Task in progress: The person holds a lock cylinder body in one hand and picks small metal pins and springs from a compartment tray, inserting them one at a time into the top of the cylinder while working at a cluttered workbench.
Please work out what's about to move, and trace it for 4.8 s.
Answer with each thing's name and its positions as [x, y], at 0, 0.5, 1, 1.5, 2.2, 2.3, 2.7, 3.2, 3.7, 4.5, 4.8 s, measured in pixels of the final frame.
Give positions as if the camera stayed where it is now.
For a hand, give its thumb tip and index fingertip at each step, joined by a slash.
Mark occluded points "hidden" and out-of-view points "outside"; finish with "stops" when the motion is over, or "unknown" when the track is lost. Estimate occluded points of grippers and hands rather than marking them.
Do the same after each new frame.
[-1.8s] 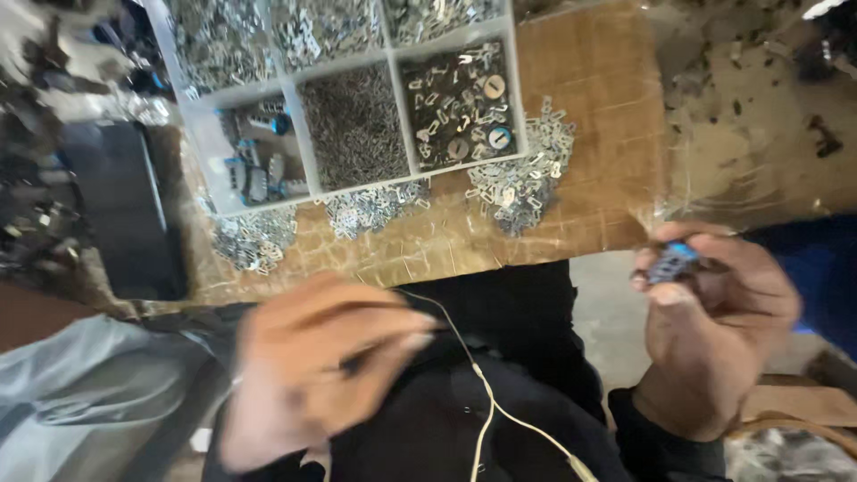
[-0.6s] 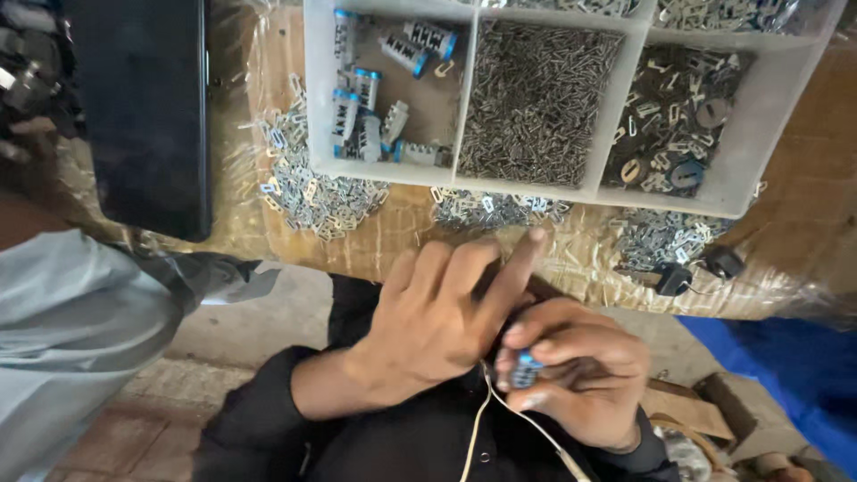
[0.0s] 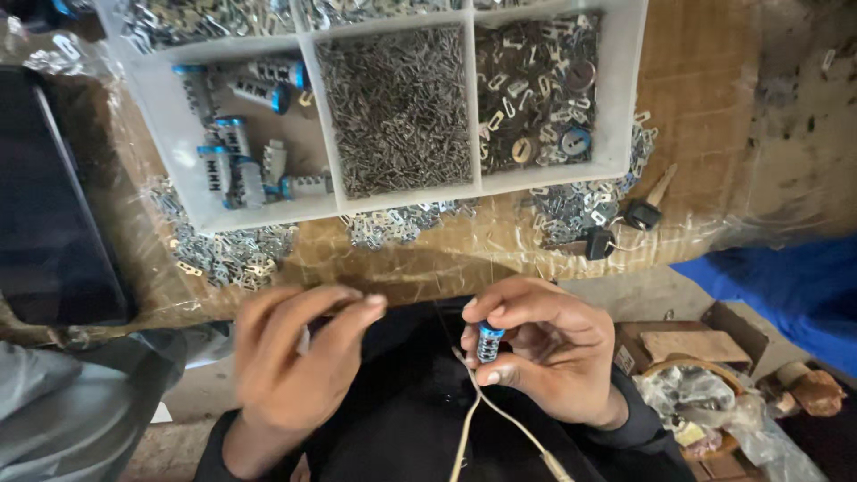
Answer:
grey lock cylinder with blue cap: [489, 341] [526, 339] [439, 350] [465, 345] [466, 334] [471, 326] [499, 329] [447, 389] [523, 376] [441, 331] [432, 324]
left hand: [365, 317]/[373, 309] [411, 293]/[433, 265] [347, 301]/[305, 253] [363, 307]/[326, 260] [345, 346]/[333, 341] [349, 341]/[336, 343] [461, 349]/[462, 339] [441, 384]/[441, 354] [460, 301]/[466, 281] [409, 342]/[393, 343] [386, 359]/[382, 348]
right hand: [487, 372]/[496, 316] [516, 367]/[533, 318] [445, 375]/[441, 324] [464, 370]/[470, 324] [465, 362]/[470, 313] [469, 356]/[478, 305] [493, 365]/[506, 312] [462, 387]/[449, 357] [525, 396]/[528, 348] [445, 363]/[443, 310] [435, 357]/[430, 311]

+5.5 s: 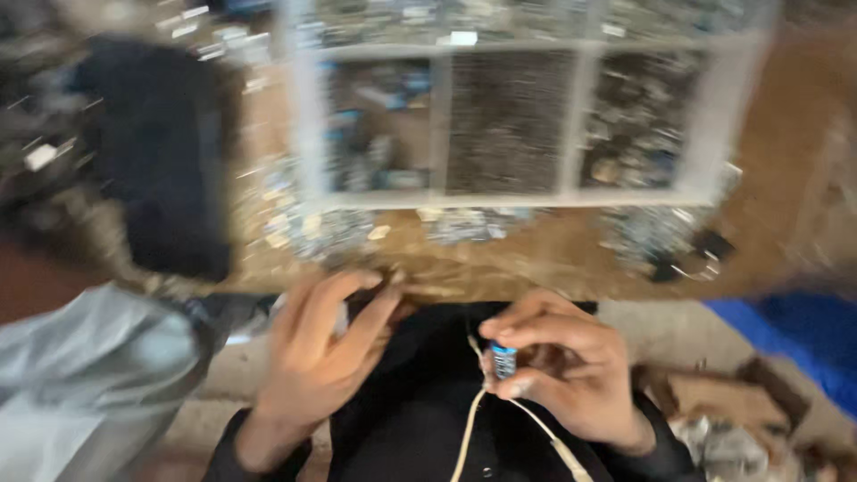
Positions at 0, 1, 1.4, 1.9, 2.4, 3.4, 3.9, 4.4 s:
grey lock cylinder with blue cap: [503, 360] [583, 376] [617, 383] [624, 371] [556, 350] [520, 364] [501, 372] [548, 350]
left hand: [383, 324]/[393, 283] [521, 382]/[531, 357] [591, 289]/[603, 227] [555, 318]/[579, 287] [386, 316]/[385, 315] [415, 389]/[425, 362] [400, 311]/[414, 271] [537, 363]/[543, 359]
right hand: [505, 384]/[505, 339] [525, 392]/[520, 358] [606, 405]/[626, 359] [620, 394]/[635, 350] [547, 371]/[563, 322] [455, 382]/[442, 344] [508, 391]/[503, 346] [542, 377]/[554, 335]

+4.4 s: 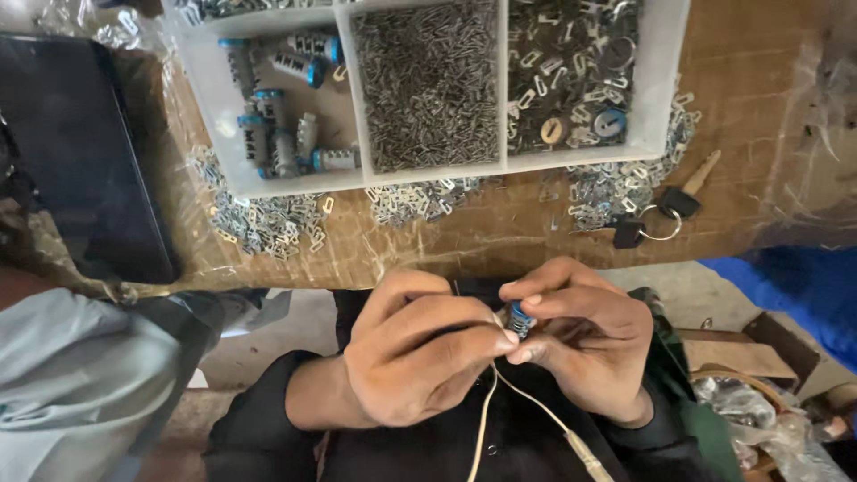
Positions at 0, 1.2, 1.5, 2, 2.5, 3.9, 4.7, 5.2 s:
grey lock cylinder with blue cap: [520, 321] [557, 325] [520, 311] [547, 354] [696, 272] hidden hidden hidden
pair of black-headed keys on a ring: [655, 220] [655, 220] [655, 220] [655, 220] [564, 305] hidden hidden hidden
grey lock cylinder with blue cap: hidden hidden hidden hidden hidden hidden [544, 2] [523, 35]
left hand: [501, 336]/[502, 331] [462, 301]/[471, 289] [503, 330]/[511, 315] [535, 366]/[553, 308] [542, 304]/[536, 259] [305, 105]/[251, 3] [452, 93]/[418, 50] [469, 91]/[447, 59]
right hand: [515, 348]/[525, 306] [555, 349]/[569, 294] [516, 337]/[528, 285] [567, 393]/[558, 337] [696, 288]/[707, 252] [603, 186]/[674, 51] [538, 15]/outside [546, 34]/outside

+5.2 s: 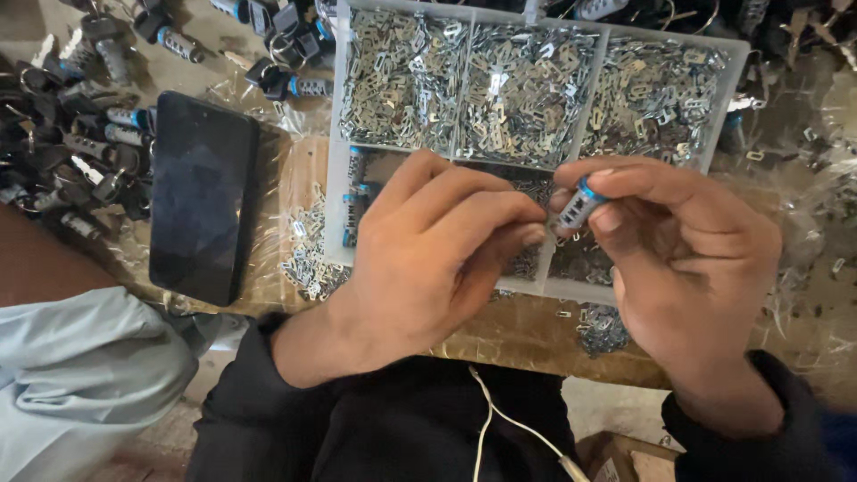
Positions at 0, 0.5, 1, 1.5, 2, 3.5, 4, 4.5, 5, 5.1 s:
grey lock cylinder with blue cap: [577, 209] [576, 224] [560, 236] [555, 243] [561, 230] [562, 238] [564, 216] [550, 227] [558, 238] [556, 243]
left hand: [530, 233]/[523, 214] [534, 244]/[528, 221] [541, 247]/[530, 229] [538, 252]/[527, 231] [531, 248]/[525, 227] [533, 245]/[528, 221] [534, 232]/[535, 215] [533, 234]/[524, 220] [535, 246]/[521, 225] [535, 248]/[519, 227]
right hand: [592, 213]/[597, 177] [549, 249]/[577, 191] [547, 258]/[573, 210] [543, 260]/[562, 215] [556, 248]/[577, 200] [547, 250]/[574, 213] [558, 235]/[582, 191] [554, 249]/[566, 210] [556, 247]/[575, 222] [549, 245]/[570, 218]

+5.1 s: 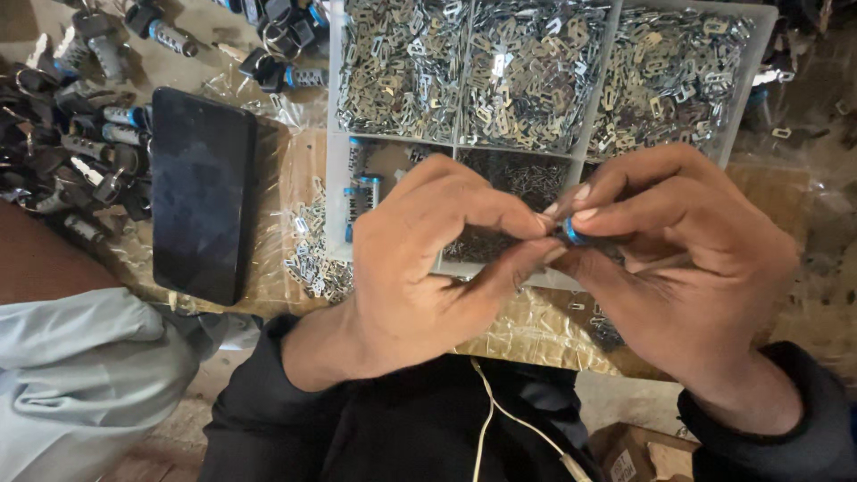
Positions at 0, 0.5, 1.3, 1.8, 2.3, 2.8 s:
grey lock cylinder with blue cap: [568, 232] [573, 212] [578, 202] [573, 217] [583, 216] [596, 193]
left hand: [546, 238]/[529, 216] [529, 221]/[530, 193] [515, 216]/[535, 182] [528, 216]/[530, 182] [537, 222]/[518, 187] [530, 214]/[537, 194]
right hand: [561, 234]/[583, 205] [571, 227]/[595, 184] [567, 228]/[591, 175] [569, 228]/[594, 186] [572, 224]/[602, 189] [581, 219]/[617, 179]

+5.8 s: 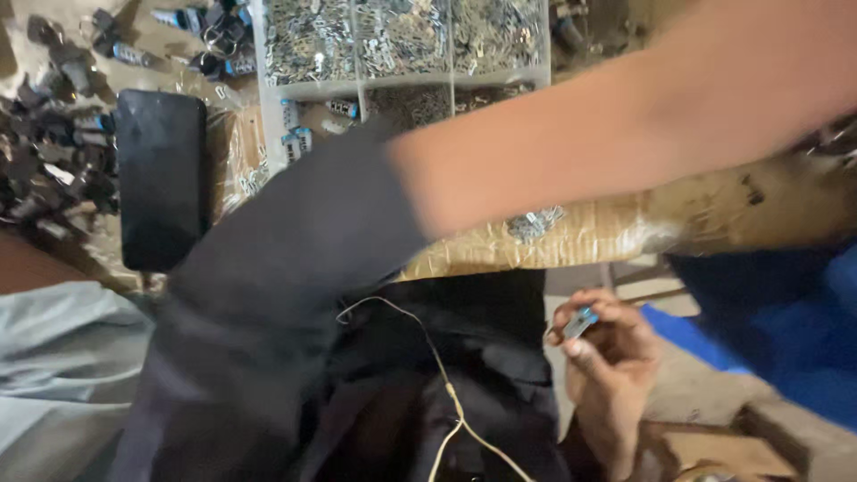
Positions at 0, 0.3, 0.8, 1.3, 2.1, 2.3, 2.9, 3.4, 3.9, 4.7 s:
grey lock cylinder with blue cap: [578, 324] [592, 302] [744, 292] [636, 226] [529, 343] [501, 349] [477, 330] [430, 331] [479, 340] [519, 346]
pair of black-headed keys on a ring: hidden [390, 283] [619, 253] [557, 232] stops
left hand: outside [381, 289]/[407, 231] [600, 267]/[619, 229] [478, 291]/[480, 259] [463, 275]/[458, 214] [451, 301]/[441, 249] [440, 320]/[442, 295] [377, 299]/[360, 264] [404, 328]/[406, 319] [478, 284]/[474, 229]
right hand: [566, 346]/[600, 311] [579, 325]/[610, 290] [720, 317]/[780, 284] [613, 244]/[662, 218] [527, 372]/[540, 321] [502, 388]/[513, 336] [476, 359]/[479, 313] [429, 352]/[424, 307] [477, 362]/[482, 319] [514, 370]/[528, 331]

